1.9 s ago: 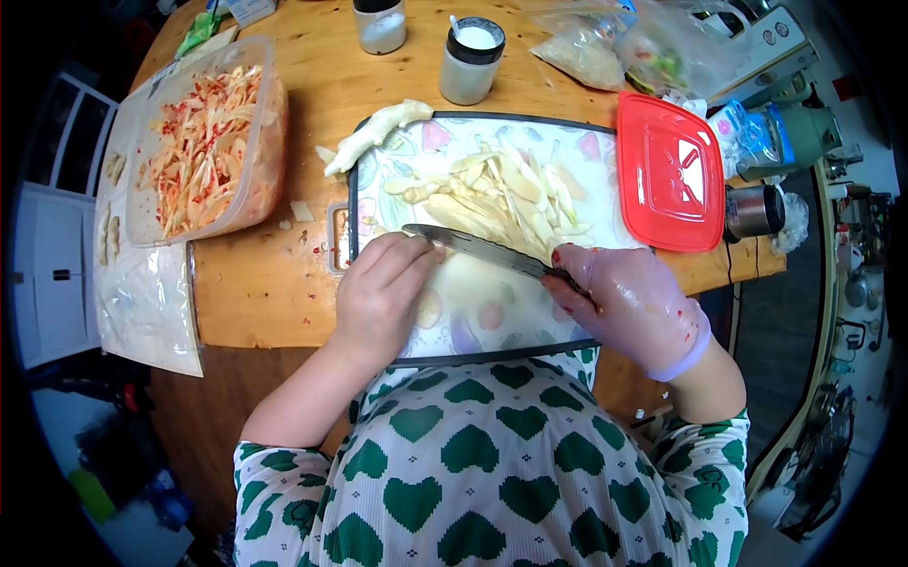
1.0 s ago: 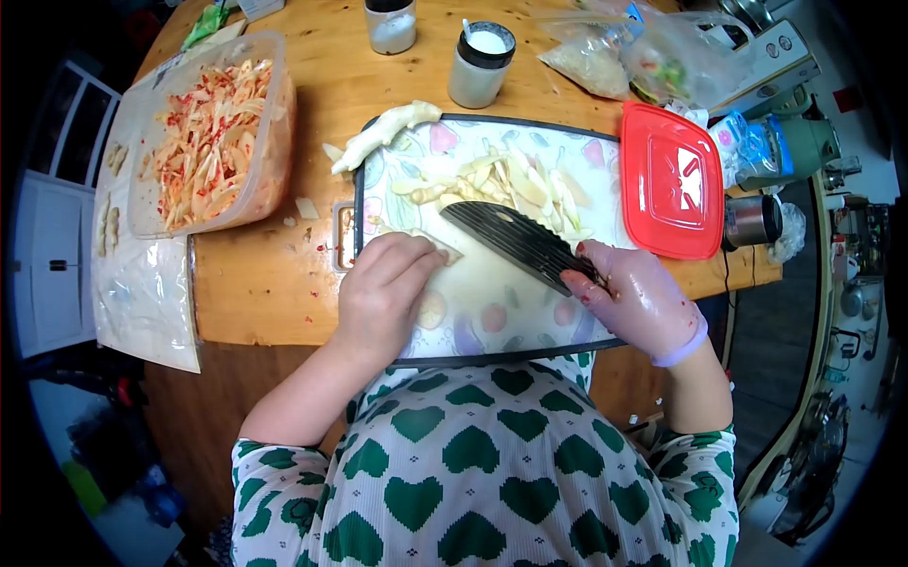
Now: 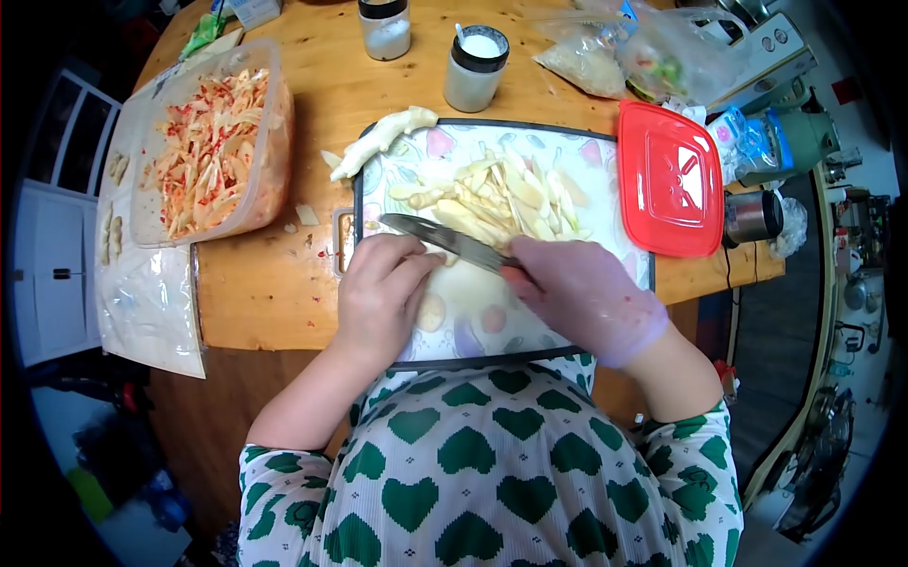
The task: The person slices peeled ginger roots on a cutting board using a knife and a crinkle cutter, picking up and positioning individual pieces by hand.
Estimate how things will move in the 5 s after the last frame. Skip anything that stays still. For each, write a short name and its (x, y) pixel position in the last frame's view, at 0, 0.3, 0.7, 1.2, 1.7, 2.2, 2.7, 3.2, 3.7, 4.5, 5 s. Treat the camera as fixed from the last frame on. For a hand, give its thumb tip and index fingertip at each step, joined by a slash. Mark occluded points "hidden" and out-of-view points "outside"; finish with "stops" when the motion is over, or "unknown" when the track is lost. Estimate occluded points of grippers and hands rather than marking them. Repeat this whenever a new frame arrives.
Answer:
black ribbed cleaver knife: (458, 244) (494, 252) (471, 251) (481, 244) (496, 268) (436, 238) (475, 260) (421, 238) (477, 246) (459, 244) (477, 271)
small peeled ginger chunk: (444, 257) (446, 257) (445, 258) (444, 257) (444, 257) (446, 258) (443, 259) (439, 256) (434, 253) (426, 254) (426, 257)
right hand: (509, 275)/(525, 270) (552, 289)/(567, 287) (535, 282)/(549, 280) (533, 274)/(548, 271) (550, 303)/(569, 301) (488, 271)/(508, 268) (533, 297)/(553, 296) (473, 272)/(497, 269) (533, 285)/(551, 284) (507, 267)/(526, 267) (532, 304)/(553, 304)

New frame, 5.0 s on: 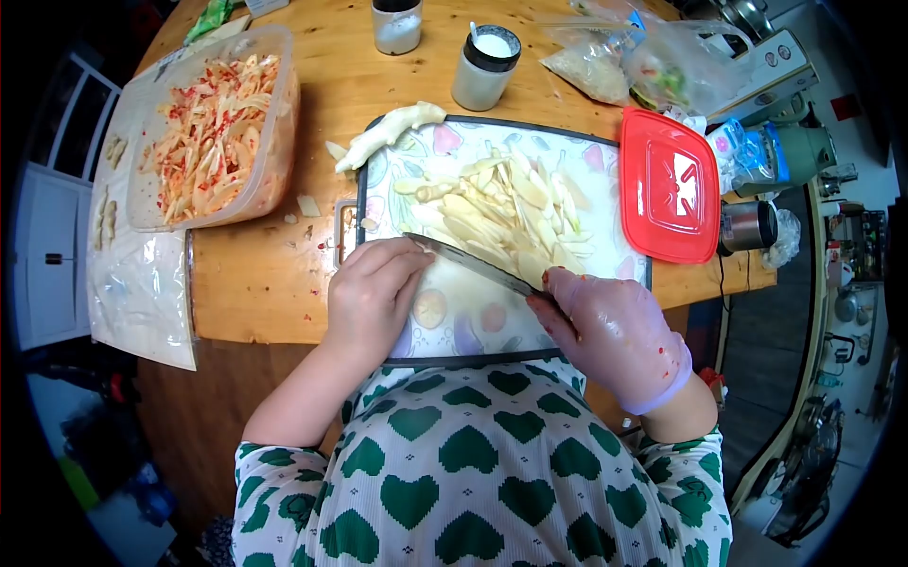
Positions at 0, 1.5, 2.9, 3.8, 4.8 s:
black ribbed cleaver knife: (482, 268) (453, 255) (604, 130) (563, 180) (430, 245)
long peeled ginger root: (384, 132) (384, 132) (384, 132) (392, 126) (345, 156)
left hand: (418, 270)/(423, 260) (413, 269)/(418, 262) (544, 208)/(527, 157) (402, 138)/(397, 104) (348, 177)/(343, 133)
right hand: (536, 302)/(556, 303) (509, 291)/(531, 292) (616, 194)/(599, 211) (605, 236)/(601, 248) (479, 261)/(504, 262)

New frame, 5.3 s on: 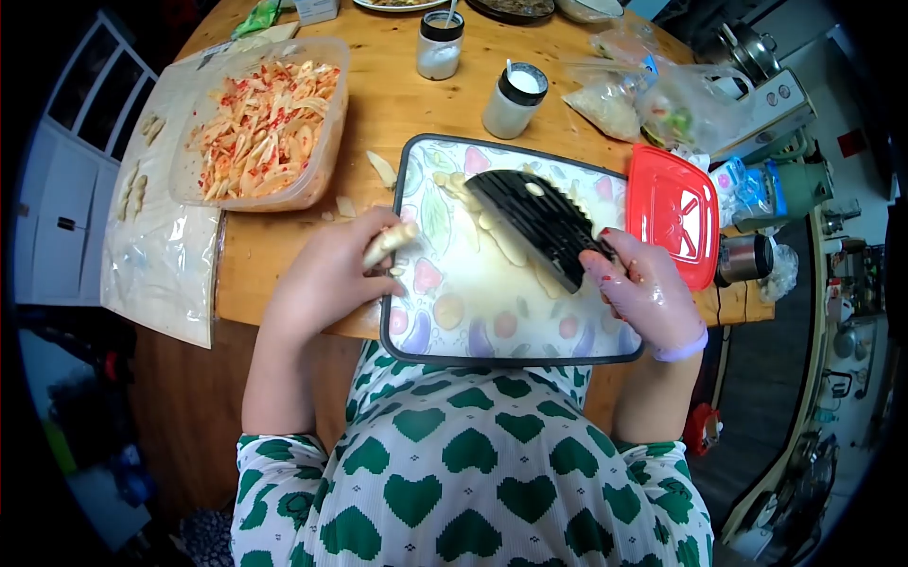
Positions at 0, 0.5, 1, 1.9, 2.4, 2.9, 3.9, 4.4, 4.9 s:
black ribbed cleaver knife: (533, 224) (552, 265) (554, 245) (556, 257) (547, 255) (544, 263) (540, 229) (572, 202) (541, 259)
long peeled ginger root: (383, 247) (424, 173) (416, 155) (425, 149) (401, 183) (422, 148) (482, 268) (482, 268) (500, 270)
pile of ginger slices: (506, 227) (523, 207) (523, 200) (531, 207) stops
thin oval ginger slice: hidden hidden hidden (462, 169) (449, 135) (451, 178) stops
left hand: (395, 288)/(399, 233) (438, 195)/(428, 173) (422, 175)/(414, 157) (446, 173)/(435, 156) (423, 135)/(423, 140) (448, 161)/(428, 154) (484, 232)/(481, 231) (341, 208)/(343, 192) (491, 277)/(500, 264)
right hand: (585, 260)/(593, 268) (597, 289)/(603, 269) (599, 271)/(606, 251) (600, 285)/(612, 271) (590, 279)/(603, 265) (591, 284)/(600, 270) (588, 273)/(588, 268) (613, 250)/(612, 242) (589, 292)/(596, 294)

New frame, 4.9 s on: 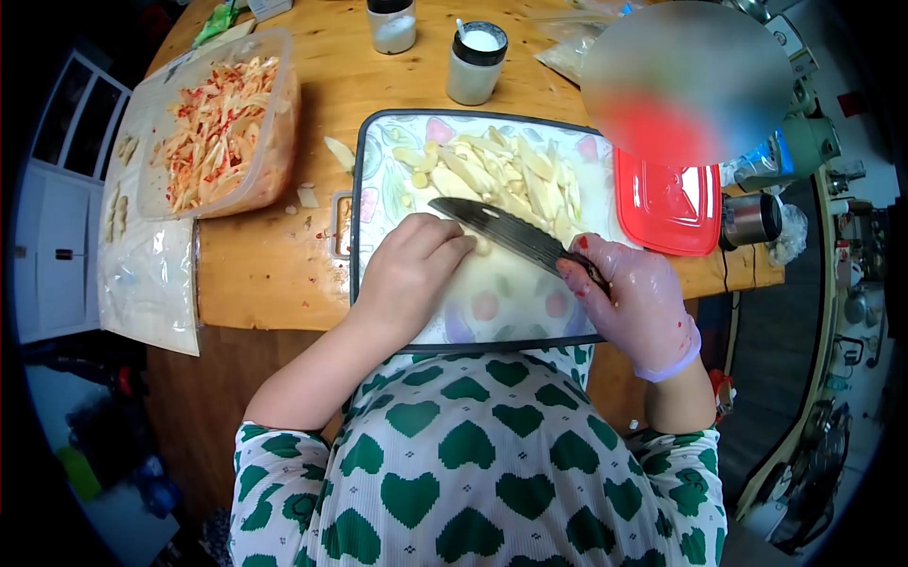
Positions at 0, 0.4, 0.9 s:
black ribbed cleaver knife: (511, 234) (525, 249) (519, 241)
right hand: (568, 267)/(578, 269) (582, 283)/(592, 286) (570, 271)/(580, 273)

